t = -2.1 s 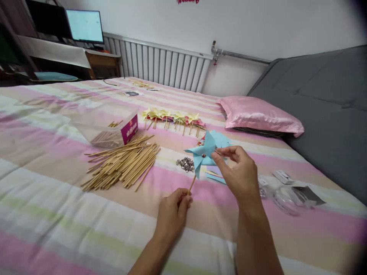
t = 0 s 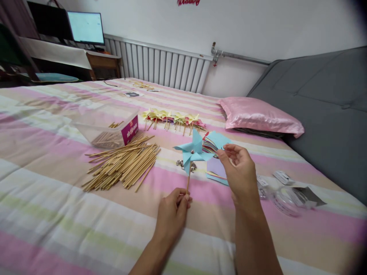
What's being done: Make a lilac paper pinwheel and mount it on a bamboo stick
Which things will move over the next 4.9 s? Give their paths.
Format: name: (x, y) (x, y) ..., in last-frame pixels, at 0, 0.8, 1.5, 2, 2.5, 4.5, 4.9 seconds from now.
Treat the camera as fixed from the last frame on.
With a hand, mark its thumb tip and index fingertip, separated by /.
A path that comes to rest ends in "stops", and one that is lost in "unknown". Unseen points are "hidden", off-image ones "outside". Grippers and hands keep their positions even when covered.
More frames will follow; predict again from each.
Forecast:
light blue paper pinwheel on a stick: (192, 152) (183, 147) (183, 138) (186, 132) (199, 124) (186, 119) (188, 116)
left hand: (188, 196)/(190, 196) (186, 191)/(187, 190) (184, 190)/(187, 195) (186, 191)/(186, 190) (188, 194)/(192, 198) (192, 211)/(198, 208) (192, 203)/(198, 206)
right hand: (219, 150)/(226, 147) (185, 179)/(184, 188) (181, 185)/(182, 191) (184, 178)/(183, 184) (191, 163)/(191, 164) (182, 131)/(185, 132) unknown

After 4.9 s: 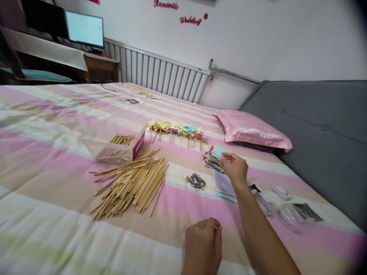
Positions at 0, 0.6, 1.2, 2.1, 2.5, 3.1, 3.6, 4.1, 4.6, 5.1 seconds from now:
lilac paper square: (224, 183) (221, 178) (219, 177) (206, 174) (205, 180) (209, 185) (211, 167) (205, 176) (200, 173) (205, 177)
left hand: (215, 228)/(221, 231) (221, 221)/(221, 219) (218, 160)/(212, 155) (233, 190)/(216, 167) (226, 180)/(220, 173) (218, 174)/(217, 179) (207, 163)/(212, 165) (215, 173)/(211, 174) (210, 170)/(206, 169) (212, 172)/(210, 175)

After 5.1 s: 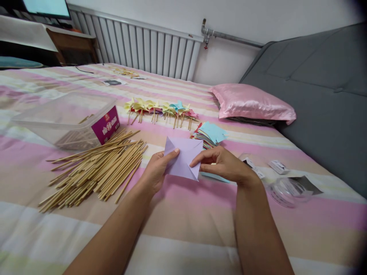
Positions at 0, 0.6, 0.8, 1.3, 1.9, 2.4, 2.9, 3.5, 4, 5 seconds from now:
lilac paper square: (183, 158) (185, 159) (185, 159) (187, 159) (187, 160) (186, 160) (184, 160) (184, 159) (185, 160) (186, 171)
left hand: (182, 151)/(183, 154) (184, 152)/(186, 158) (185, 153)/(188, 158) (187, 155)/(192, 159) (189, 157)/(191, 160) (188, 158)/(189, 158) (185, 155)/(187, 155) (187, 154)/(186, 153) (187, 154)/(184, 151) (188, 154)/(190, 154)
right hand: (198, 169)/(190, 168) (192, 165)/(193, 172) (192, 162)/(196, 168) (191, 157)/(196, 162) (190, 158)/(195, 163) (190, 157)/(192, 158) (192, 152)/(192, 154) (193, 146)/(195, 153) (190, 147)/(190, 153) (185, 151)/(184, 156)

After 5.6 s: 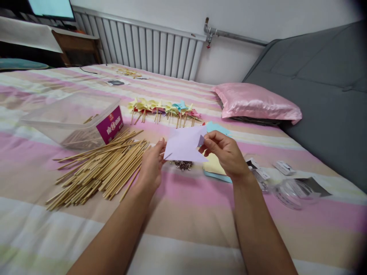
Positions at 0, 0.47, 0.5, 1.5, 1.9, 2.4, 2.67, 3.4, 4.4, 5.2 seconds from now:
lilac paper square: (186, 145) (185, 154) (185, 154) (188, 157) (188, 158) (183, 152) (183, 152) (188, 159) (187, 158) (180, 153)
left hand: (166, 138)/(171, 141) (172, 137)/(181, 150) (175, 140)/(181, 151) (188, 153)/(189, 156) (191, 157)/(189, 155) (185, 151)/(184, 149) (185, 152)/(185, 148) (191, 157)/(188, 155) (188, 156)/(185, 154) (178, 149)/(176, 147)
right hand: (205, 140)/(204, 145) (200, 149)/(200, 155) (200, 149)/(200, 155) (194, 153)/(199, 158) (193, 155)/(197, 159) (185, 151)/(193, 132) (186, 150)/(192, 134) (191, 155)/(192, 140) (189, 153)/(190, 146) (191, 165)/(185, 161)

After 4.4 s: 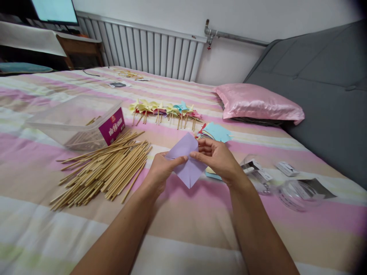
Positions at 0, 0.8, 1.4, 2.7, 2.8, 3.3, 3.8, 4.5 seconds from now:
lilac paper square: (188, 159) (181, 154) (176, 149) (178, 148) (177, 148) (181, 148) (188, 158) (185, 156)
left hand: (189, 157)/(186, 155) (179, 150)/(177, 149) (180, 148)/(177, 148) (182, 148)/(179, 148) (181, 147)/(178, 147) (183, 149)/(182, 148) (189, 155)/(190, 156) (186, 153)/(185, 154)
right hand: (190, 154)/(191, 147) (192, 166)/(186, 162) (184, 151)/(187, 154) (183, 148)/(189, 153) (182, 149)/(191, 150) (186, 145)/(199, 131) (191, 155)/(194, 138) (189, 152)/(194, 132)

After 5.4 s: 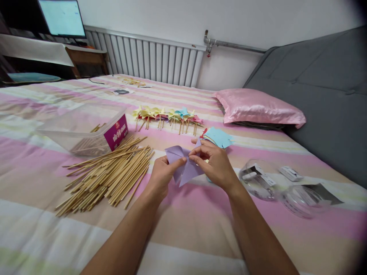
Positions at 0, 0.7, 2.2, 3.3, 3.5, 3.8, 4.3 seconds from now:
lilac paper square: (187, 161) (184, 159) (179, 151) (179, 151) (181, 151) (184, 153) (191, 162)
left hand: (188, 159)/(187, 160) (185, 156)/(182, 155) (180, 150)/(178, 149) (179, 150)/(176, 148) (182, 151)/(179, 148) (184, 153)/(182, 152) (194, 162)/(192, 165)
right hand: (193, 155)/(190, 160) (193, 153)/(190, 143) (181, 155)/(183, 161) (183, 152)/(192, 143) (184, 153)/(191, 143) (186, 152)/(191, 142) (191, 164)/(194, 146)

